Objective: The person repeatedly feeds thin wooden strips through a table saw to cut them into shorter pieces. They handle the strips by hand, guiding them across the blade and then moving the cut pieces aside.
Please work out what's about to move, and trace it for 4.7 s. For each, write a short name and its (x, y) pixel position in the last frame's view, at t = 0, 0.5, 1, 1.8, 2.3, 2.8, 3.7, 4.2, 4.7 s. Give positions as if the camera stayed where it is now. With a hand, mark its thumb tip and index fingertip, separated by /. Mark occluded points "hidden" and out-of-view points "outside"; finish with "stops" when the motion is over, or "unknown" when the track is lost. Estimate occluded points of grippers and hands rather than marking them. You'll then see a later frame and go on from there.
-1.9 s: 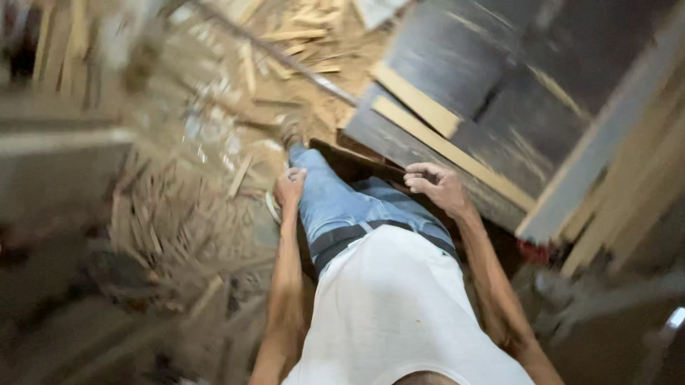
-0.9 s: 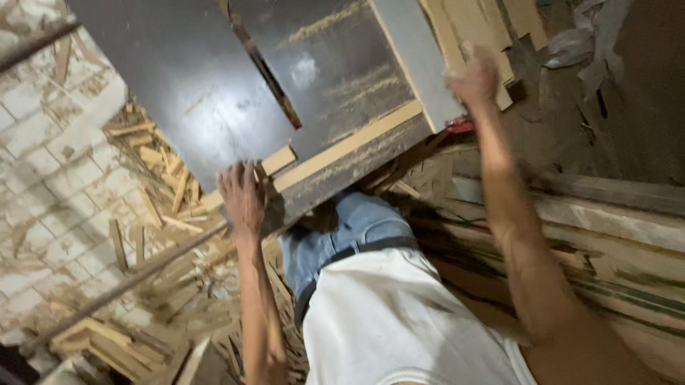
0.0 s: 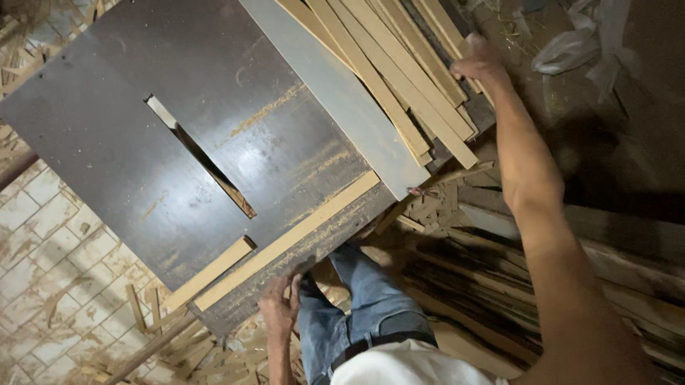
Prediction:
short wooden strip: (209, 274) (209, 274) (209, 274) (209, 274) (209, 274) (209, 274) (209, 274) (209, 274) outside
bundle of long wooden strips: (396, 59) (387, 68) (386, 69) (369, 133) (347, 174) (305, 226) (114, 331) (214, 280) (264, 254)
left hand: (296, 277)/(292, 271) (302, 266)/(298, 257) (294, 255)/(290, 244) (410, 171)/(417, 164) (394, 189)/(386, 181) (359, 253)/(339, 217) (295, 207)/(267, 177) (237, 249)/(232, 244) (292, 372)/(278, 383)
right hand: (452, 69)/(463, 35) (419, 100)/(446, 42) (429, 97)/(444, 54) (422, 205)/(414, 178) (379, 230)/(384, 190) (356, 172)/(352, 158) (317, 142)/(311, 116) unknown

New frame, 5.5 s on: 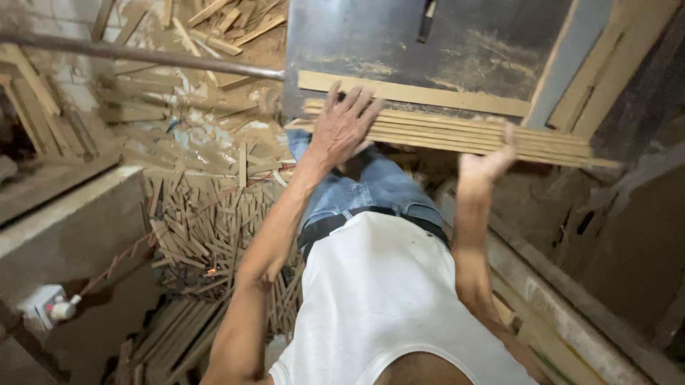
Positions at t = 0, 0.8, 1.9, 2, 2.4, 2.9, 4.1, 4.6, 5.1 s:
bundle of long wooden strips: (449, 134) (402, 106) (418, 86) (399, 82) (423, 86) (429, 87) (413, 101) (414, 108) (414, 108)
thin wooden strip: hidden hidden hidden hidden hidden hidden (409, 82) (421, 56) (417, 40)
left hand: (367, 140)/(375, 95) (333, 128)/(348, 87) (299, 73)/(278, 34) (277, 67)/(256, 28) (294, 80)/(274, 40) (287, 58)/(288, 38) (324, 70)/(322, 52) (351, 55)/(359, 27) (355, 37)/(366, 15)
right hand: (510, 127)/(504, 124) (424, 139)/(420, 138) (436, 114)/(456, 78) (420, 110)/(439, 74) (439, 125)/(477, 79) (441, 119)/(460, 80) (460, 93)/(463, 82) (451, 63)/(457, 43) (448, 53)/(464, 26)

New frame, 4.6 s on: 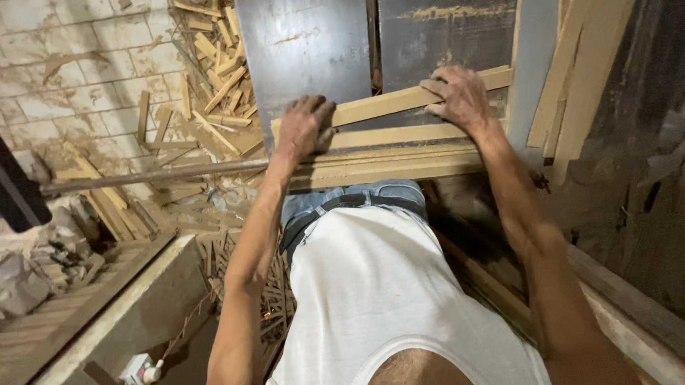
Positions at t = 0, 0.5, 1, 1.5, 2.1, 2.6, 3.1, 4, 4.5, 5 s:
thin wooden strip: (393, 103) (390, 88) (389, 68) (390, 48) (443, 83) (492, 64) (551, 86) (538, 73) stops
short wooden offcut: hidden hidden hidden hidden (307, 78) (305, 95) (306, 94) (306, 77) stops
thin wooden strip: (391, 135) (391, 135) (391, 135) (391, 135) (391, 135) (391, 135) (391, 135) (391, 135) (386, 97) (387, 90)
left hand: (327, 124)/(327, 101) (328, 106)/(332, 87) (337, 87)/(341, 65) (335, 67)/(340, 47) (321, 83)/(323, 65) (314, 92)/(317, 73) (331, 121)/(327, 94) (346, 155)/(344, 131) (332, 111)/(332, 95) (321, 106)/(327, 84)
right hand: (422, 103)/(423, 84) (418, 94)/(424, 69) (413, 74)/(417, 55) (414, 51)/(415, 30) (408, 90)/(414, 72) (484, 7)/outside (465, 101)/(472, 65) (442, 138)/(438, 121) (437, 83)/(426, 81) (413, 95)/(416, 72)

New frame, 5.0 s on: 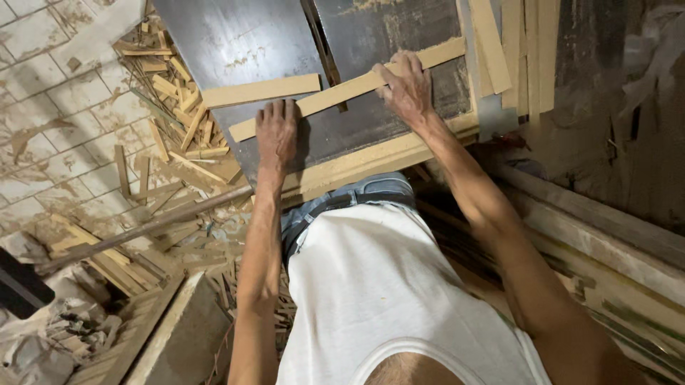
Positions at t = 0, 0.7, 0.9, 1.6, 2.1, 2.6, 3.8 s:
short wooden offcut: (261, 91) (261, 91) (261, 91) (257, 71) (252, 56) (242, 44) (249, 53)
thin wooden strip: (348, 90) (351, 87) (352, 86) (347, 62) (342, 46) (401, 76) (489, 8)
short wooden offcut: hidden hidden hidden hidden hidden (270, 113) (247, 60)
left hand: (289, 120)/(289, 98) (302, 112)/(299, 94) (302, 109)/(298, 89) (291, 92)/(289, 71) (283, 74)/(282, 49) (280, 111)/(278, 94) (251, 72)/(237, 50)
right hand: (376, 86)/(373, 64) (377, 87)/(375, 64) (372, 89)/(374, 64) (367, 67)/(368, 45) (357, 46)/(359, 21) (388, 65)/(385, 63) (457, 45)/outside

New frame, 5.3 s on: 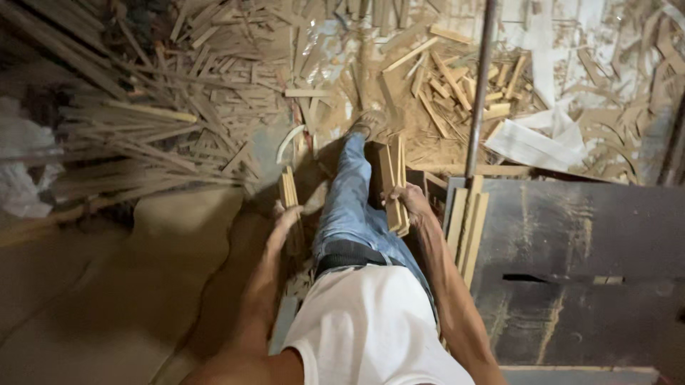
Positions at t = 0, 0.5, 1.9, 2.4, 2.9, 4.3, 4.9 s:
bundle of long wooden strips: (462, 267) (462, 267) (452, 266) (452, 275) (450, 283) (443, 282) (443, 282)
thin wooden strip: hidden hidden hidden (445, 268) (442, 270) (465, 267) (555, 316)
left hand: (309, 194)/(287, 185) (287, 189)/(252, 187) (426, 155)/(436, 145) (451, 197)/(466, 195) (448, 186)/(465, 181) (465, 218)/(484, 225) (531, 280)/(578, 296)
right hand: (391, 191)/(384, 185) (443, 80)/(443, 64) (431, 285)/(445, 282) (431, 303)/(440, 299) (428, 306)/(438, 300) (452, 303)/(466, 302) (550, 312)/(544, 306)

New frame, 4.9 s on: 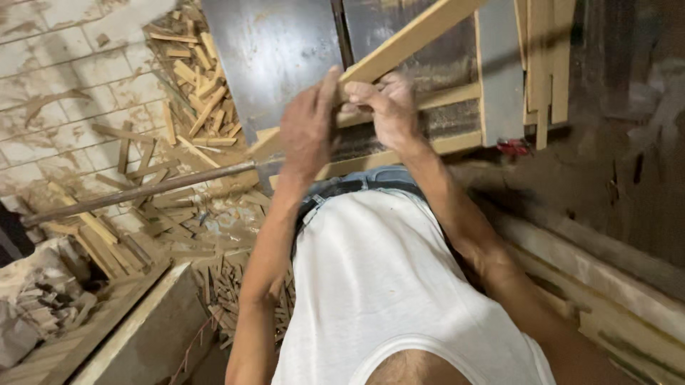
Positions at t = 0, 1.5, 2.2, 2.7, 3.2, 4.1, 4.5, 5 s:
thin wooden strip: (369, 70) (363, 118) (362, 120) (360, 102) (352, 64) (356, 31) (420, 72) (504, 66)
short wooden offcut: hidden hidden hidden hidden hidden (277, 56) (270, 105) (270, 113)
left hand: (336, 108)/(333, 66) (322, 134)/(323, 114) (327, 138)/(325, 116) (321, 121)/(320, 100) (310, 81)/(313, 60) (304, 49)/(302, 30) (289, 102)/(290, 82) (286, 110)/(286, 88)
right hand: (364, 83)/(363, 77) (424, 114)/(428, 92) (413, 122)/(415, 99) (404, 97)/(408, 81) (393, 60)/(398, 36) (390, 26)/outside (420, 64)/(419, 51) (477, 63)/(498, 22)

